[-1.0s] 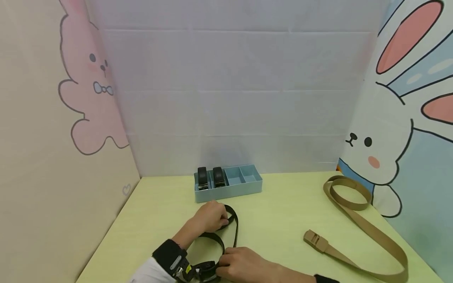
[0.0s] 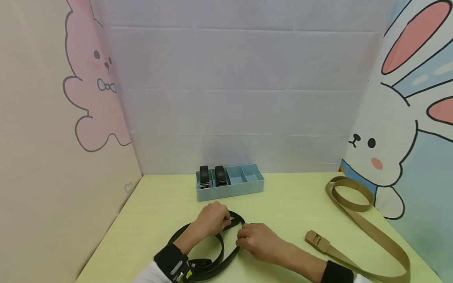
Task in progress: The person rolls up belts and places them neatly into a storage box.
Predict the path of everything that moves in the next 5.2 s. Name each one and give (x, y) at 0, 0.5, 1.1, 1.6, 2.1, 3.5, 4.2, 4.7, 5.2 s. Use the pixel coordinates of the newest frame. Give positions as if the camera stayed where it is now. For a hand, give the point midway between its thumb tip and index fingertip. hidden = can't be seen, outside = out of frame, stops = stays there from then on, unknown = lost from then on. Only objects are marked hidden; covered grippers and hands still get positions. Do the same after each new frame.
black leather belt: (216, 248) (213, 252) (209, 248) (209, 235) (213, 236) (211, 234) (230, 226) (240, 222) (235, 224)
left hand: (227, 225) (232, 233) (233, 240) (230, 260) (208, 251) (242, 277) (223, 265) (217, 234) (226, 231)
right hand: (237, 246) (239, 242) (236, 232) (233, 234) (250, 252) (230, 226) (262, 234) (262, 266) unknown

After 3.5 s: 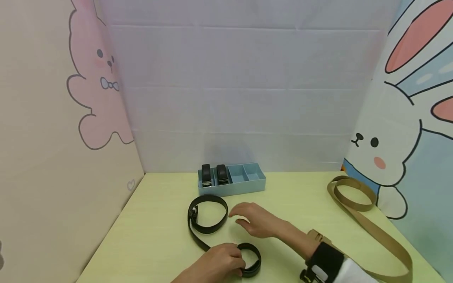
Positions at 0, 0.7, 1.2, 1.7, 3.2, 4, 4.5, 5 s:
black leather belt: (212, 232) (232, 225) (242, 221) (236, 222) (239, 232) (226, 225) (237, 232) (237, 233)
left hand: (244, 275) (225, 263) (218, 233) (227, 229) (234, 244) (237, 246) (239, 247) (235, 245)
right hand: (232, 224) (263, 232) (263, 265) unknown

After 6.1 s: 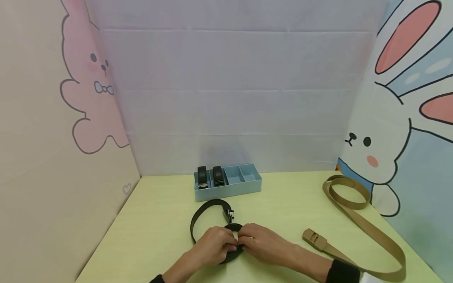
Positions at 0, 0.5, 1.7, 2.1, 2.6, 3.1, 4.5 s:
black leather belt: (221, 224) (221, 234) (228, 243) (226, 242) (228, 242) (228, 241) (241, 248)
left hand: (237, 248) (201, 226) (218, 230) (207, 245) (217, 242) (217, 242) (227, 267)
right hand: (239, 245) (238, 249) (230, 263) (231, 263) (227, 263) (227, 259) (241, 231)

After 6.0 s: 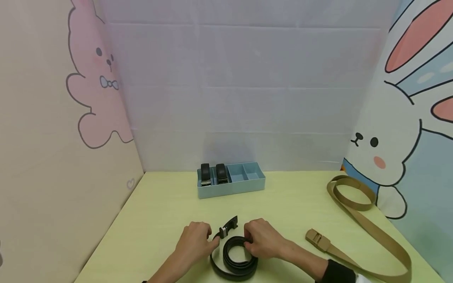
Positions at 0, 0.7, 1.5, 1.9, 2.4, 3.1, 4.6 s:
black leather belt: (236, 254) (236, 253) (234, 255) (235, 256) (236, 255) (236, 223) (254, 199)
left hand: (214, 239) (224, 232) (231, 239) (230, 244) (228, 242) (230, 208) (248, 203)
right hand: (246, 245) (245, 246) (243, 243) (243, 243) (245, 225) (246, 226) (256, 206)

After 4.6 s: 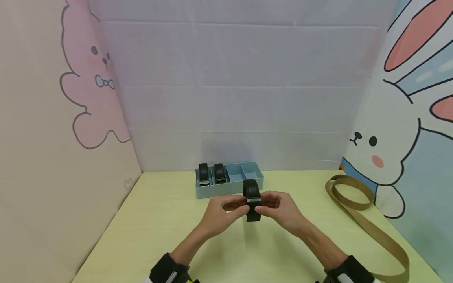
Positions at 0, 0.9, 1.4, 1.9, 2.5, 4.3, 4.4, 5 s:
black leather belt: (252, 200) (243, 171) (238, 159) (237, 165) (238, 174) stops
tan canvas belt: (365, 222) (365, 222) (365, 222) (365, 222) (365, 222) (360, 223) (358, 224) (312, 237)
left hand: (246, 204) (240, 174) (236, 166) (235, 171) (236, 176) (321, 255) (316, 255) (245, 237)
right hand: (254, 206) (246, 173) (239, 166) (239, 172) (239, 183) unknown

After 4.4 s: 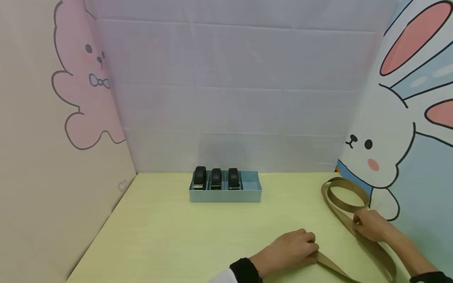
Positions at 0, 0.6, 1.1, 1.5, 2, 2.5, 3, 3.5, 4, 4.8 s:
tan canvas belt: (354, 226) (309, 240) (285, 236) (280, 236) (278, 231) (277, 224) (277, 216) (276, 210) (276, 208) (276, 213)
left hand: (313, 258) (241, 240) (195, 233) (190, 233) (178, 226) (170, 225) (161, 220) (155, 223) (156, 221) (152, 224)
right hand: (350, 226) (312, 242) (290, 235) (280, 236) (281, 230) (284, 225) (293, 218) (295, 217) (289, 215) (290, 220)

